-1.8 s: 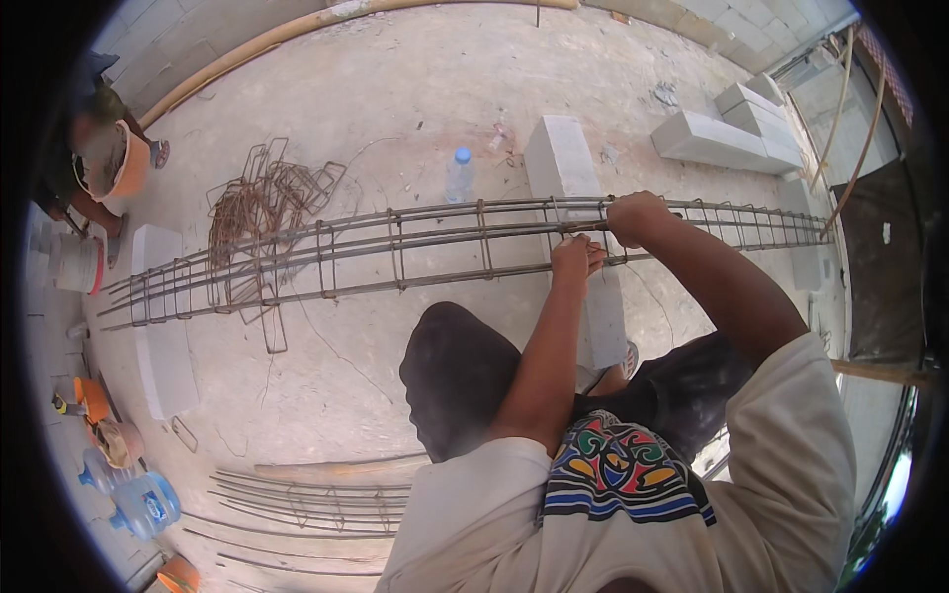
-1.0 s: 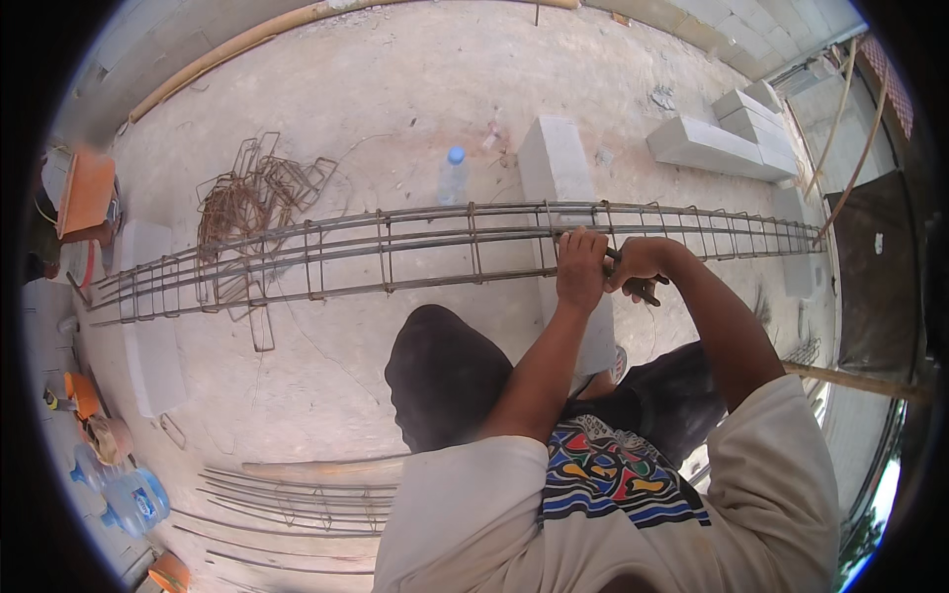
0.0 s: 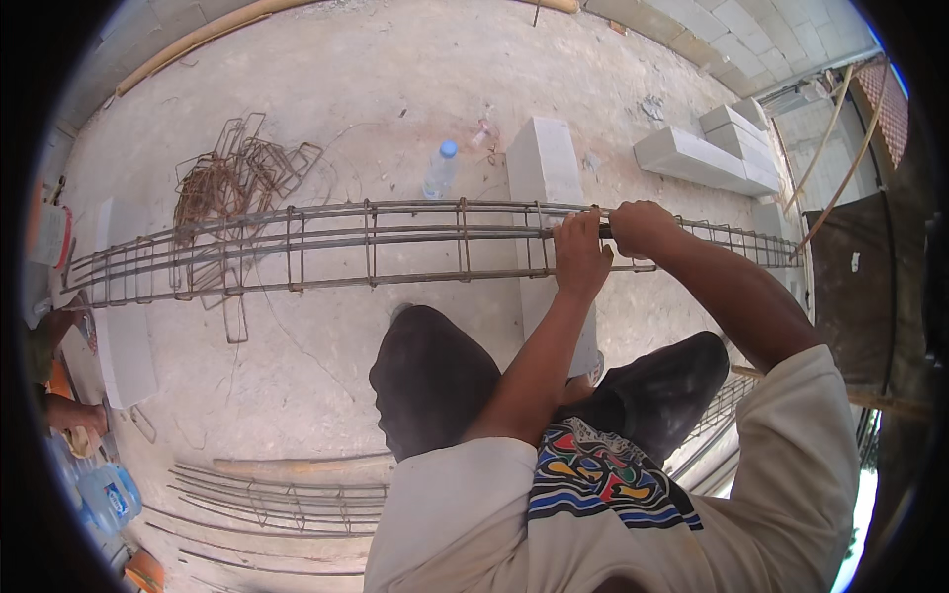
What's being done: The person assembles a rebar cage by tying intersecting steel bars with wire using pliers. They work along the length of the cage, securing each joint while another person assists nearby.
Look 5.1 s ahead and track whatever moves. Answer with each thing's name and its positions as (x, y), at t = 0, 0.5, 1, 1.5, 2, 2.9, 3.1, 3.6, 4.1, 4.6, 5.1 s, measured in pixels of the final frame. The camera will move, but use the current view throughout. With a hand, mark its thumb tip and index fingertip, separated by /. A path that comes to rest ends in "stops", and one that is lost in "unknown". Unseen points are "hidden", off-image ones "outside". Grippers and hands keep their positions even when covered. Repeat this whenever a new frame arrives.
dark long-handled pliers: (601, 231) (598, 225) (599, 226) (599, 232) (601, 241) (675, 238) (667, 232) stops
thin piece of tie wire: hidden hidden hidden hidden hidden hidden hidden (581, 410) (625, 399) (678, 381) (683, 399)
left hand: (603, 236)/(599, 217) (610, 235)/(604, 210) (605, 231)/(605, 217) (610, 234)/(603, 215) (607, 250)/(607, 230) (527, 247)/(514, 215) (514, 258)/(501, 226) unknown
right hand: (623, 239)/(627, 233) (626, 228)/(629, 219) (632, 229)/(627, 213) (625, 240)/(633, 225) (635, 263)/(644, 251) (679, 270)/(689, 265) (661, 263)/(676, 252) (579, 419)/(582, 419) (570, 415)/(567, 416) (674, 404)/(669, 400) (682, 421)/(680, 419)

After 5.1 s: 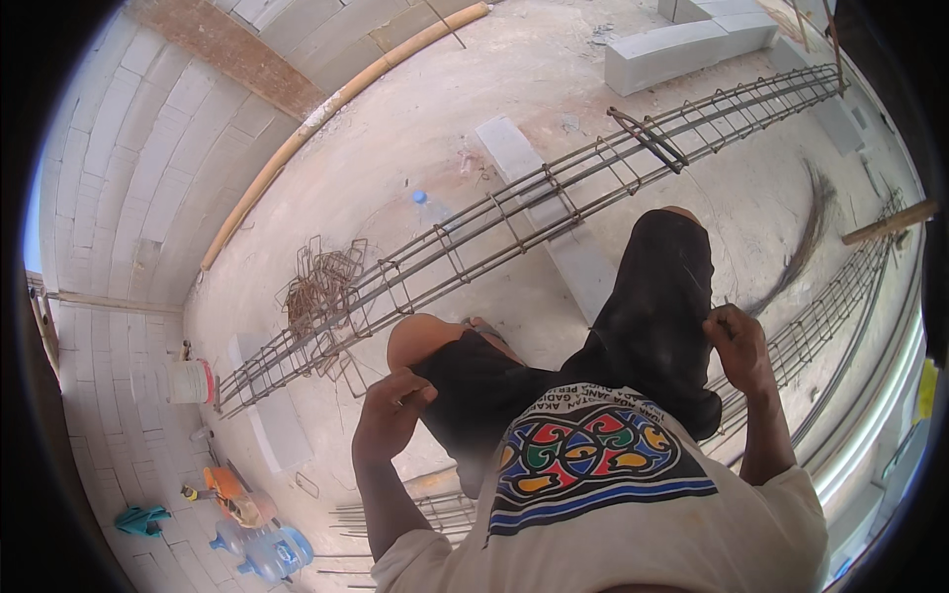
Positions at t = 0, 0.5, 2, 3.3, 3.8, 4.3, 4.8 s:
thin piece of tie wire: (703, 301) hidden (507, 200) (490, 197) (486, 207) stops
left hand: (432, 395)/(430, 393) (472, 325)/(468, 272) (471, 190)/(461, 204) (485, 195)/(487, 200) (473, 216)/(484, 207) (485, 206)/(485, 208) (496, 215)/(487, 212)
right hand: (710, 328)/(712, 326) (609, 288)/(599, 272) (539, 210)/(544, 212) (503, 195)/(508, 195) (489, 199)/(492, 198) (498, 201)/(499, 199) (501, 198)/(504, 199)

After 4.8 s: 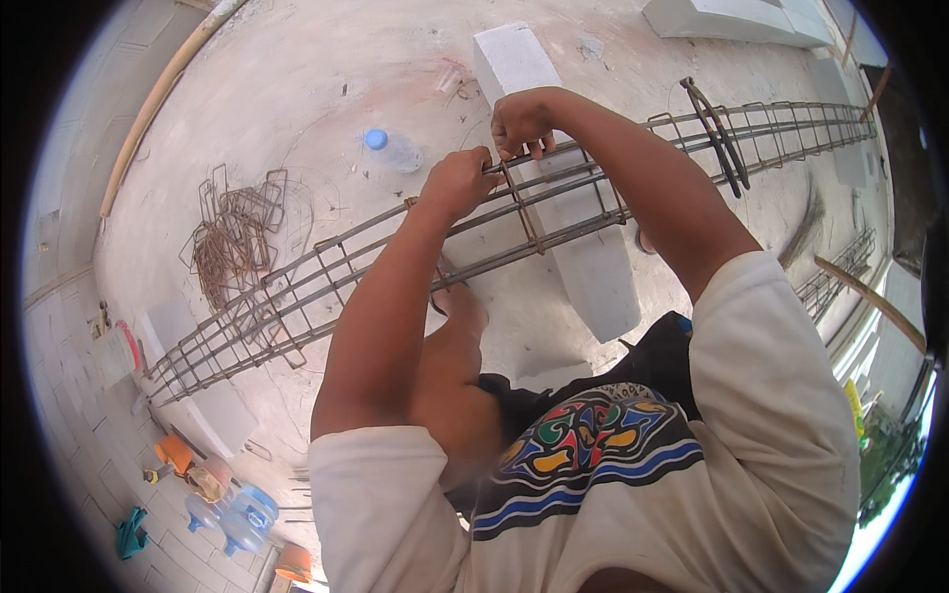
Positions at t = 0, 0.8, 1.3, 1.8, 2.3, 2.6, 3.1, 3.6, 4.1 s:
dark long-handled pliers: (716, 135) (716, 135) (716, 135) (716, 135) (716, 135) (716, 135) (716, 135) (708, 123) (712, 110)
thin piece of tie wire: (497, 163) (503, 162) (506, 160) (502, 156) (505, 156) (490, 165) (518, 154) (507, 158) (501, 159)
left hand: (500, 180)/(484, 170) (502, 175)/(489, 171) (501, 180)/(497, 178) (492, 172)/(492, 158) (490, 165)/(492, 147) (494, 173)/(499, 165) (506, 160)/(499, 156) (504, 159)/(501, 154) (505, 143)/(494, 127)
right hand: (512, 156)/(515, 156) (512, 157)/(515, 154) (510, 157)/(520, 149) (507, 157)/(519, 148) (520, 146)/(525, 146) (500, 152)/(500, 151) (531, 146)/(546, 152) (712, 149)/(733, 145) (720, 151)/(733, 136)

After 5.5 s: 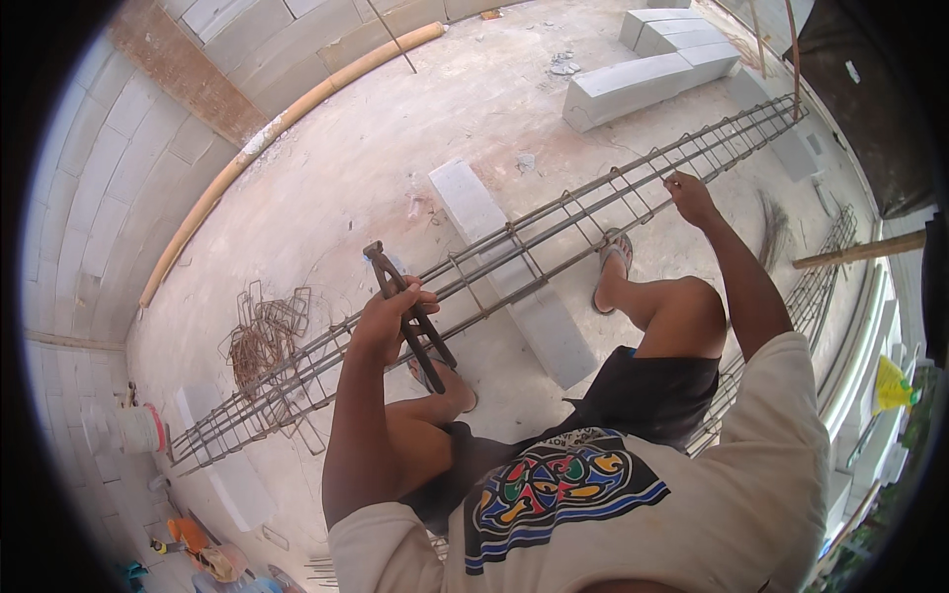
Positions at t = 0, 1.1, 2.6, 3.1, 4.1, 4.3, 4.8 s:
dark long-handled pliers: (406, 310) (456, 220) (450, 219) (453, 216) (456, 206) (460, 207) (451, 212)
left hand: (413, 286)/(418, 284) (392, 280)/(376, 265) (398, 284)/(389, 263) (483, 213)/(458, 213) (474, 207)/(446, 194) (480, 203)/(452, 194) (473, 204)/(455, 200)
right hand: (666, 185)/(664, 185) (494, 210)/(484, 210) (466, 216)/(460, 211) (479, 215)/(475, 211) (458, 167)/(443, 176) (470, 172)/(464, 171) (463, 189)/(453, 178)

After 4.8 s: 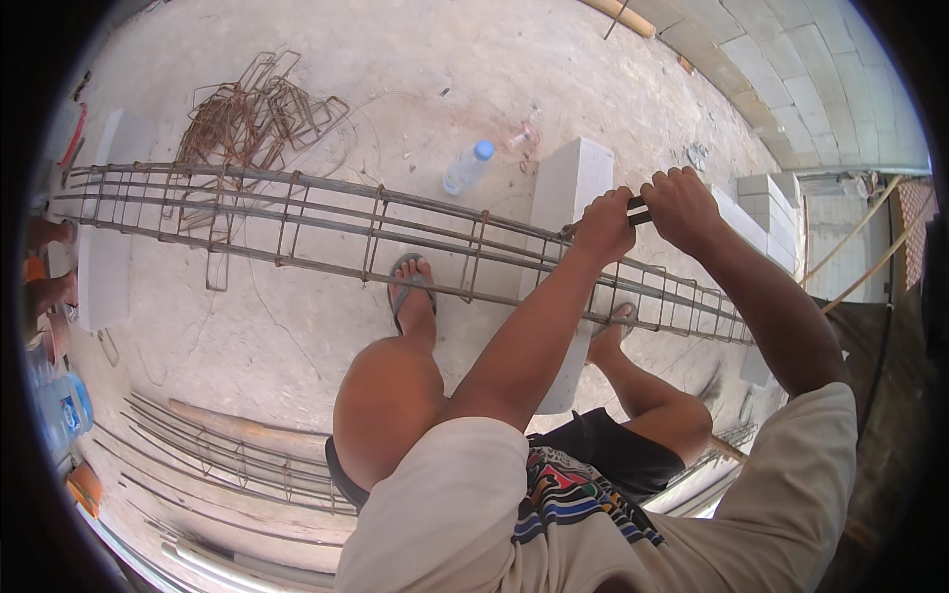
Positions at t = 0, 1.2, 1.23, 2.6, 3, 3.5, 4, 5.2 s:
dark long-handled pliers: (621, 213) (622, 221) (622, 225) (658, 267) (572, 156) (486, 233) (589, 293) (598, 293)
left hand: (633, 222)/(625, 203) (636, 225)/(629, 201) (641, 227)/(632, 202) (683, 247)/(642, 219) (557, 57)/(539, 61) (494, 173)/(475, 168) (590, 264)/(570, 246) (743, 374)/(746, 360)
right hand: (650, 212)/(654, 196) (659, 224)/(665, 218) (661, 228)/(668, 222) (631, 324)/(637, 279) (732, 402)/(737, 392) (621, 442)/(617, 440) (686, 353)/(691, 352) (747, 403)/(744, 394)

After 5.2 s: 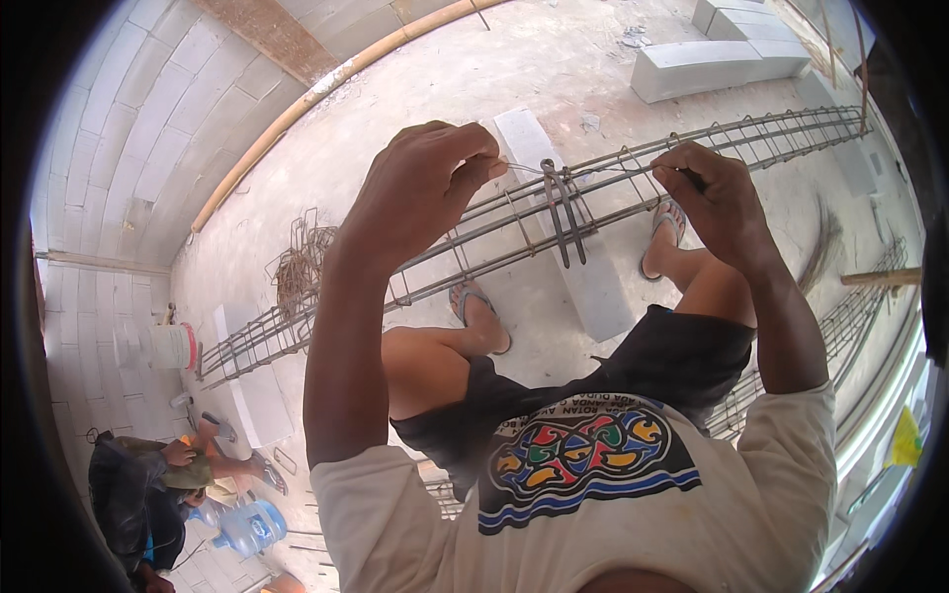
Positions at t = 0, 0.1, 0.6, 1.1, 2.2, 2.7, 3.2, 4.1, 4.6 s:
thin piece of tie wire: (575, 172) (554, 190) (463, 220) (473, 249) (465, 255) (459, 253) (454, 257) (464, 250) (463, 253)
left hand: (492, 166)/(484, 157) (460, 200)/(456, 198) (432, 207)/(434, 197) (445, 234)/(450, 230) (452, 243)/(448, 251) (449, 258)/(448, 264) (452, 264)/(443, 258) (460, 253)/(465, 253) (458, 245)/(459, 251)
right hand: (661, 175)/(660, 170) (645, 182)/(644, 177) (493, 240)/(488, 228) (495, 259)/(494, 265) (480, 267)/(479, 269) (467, 256)/(475, 262) stops

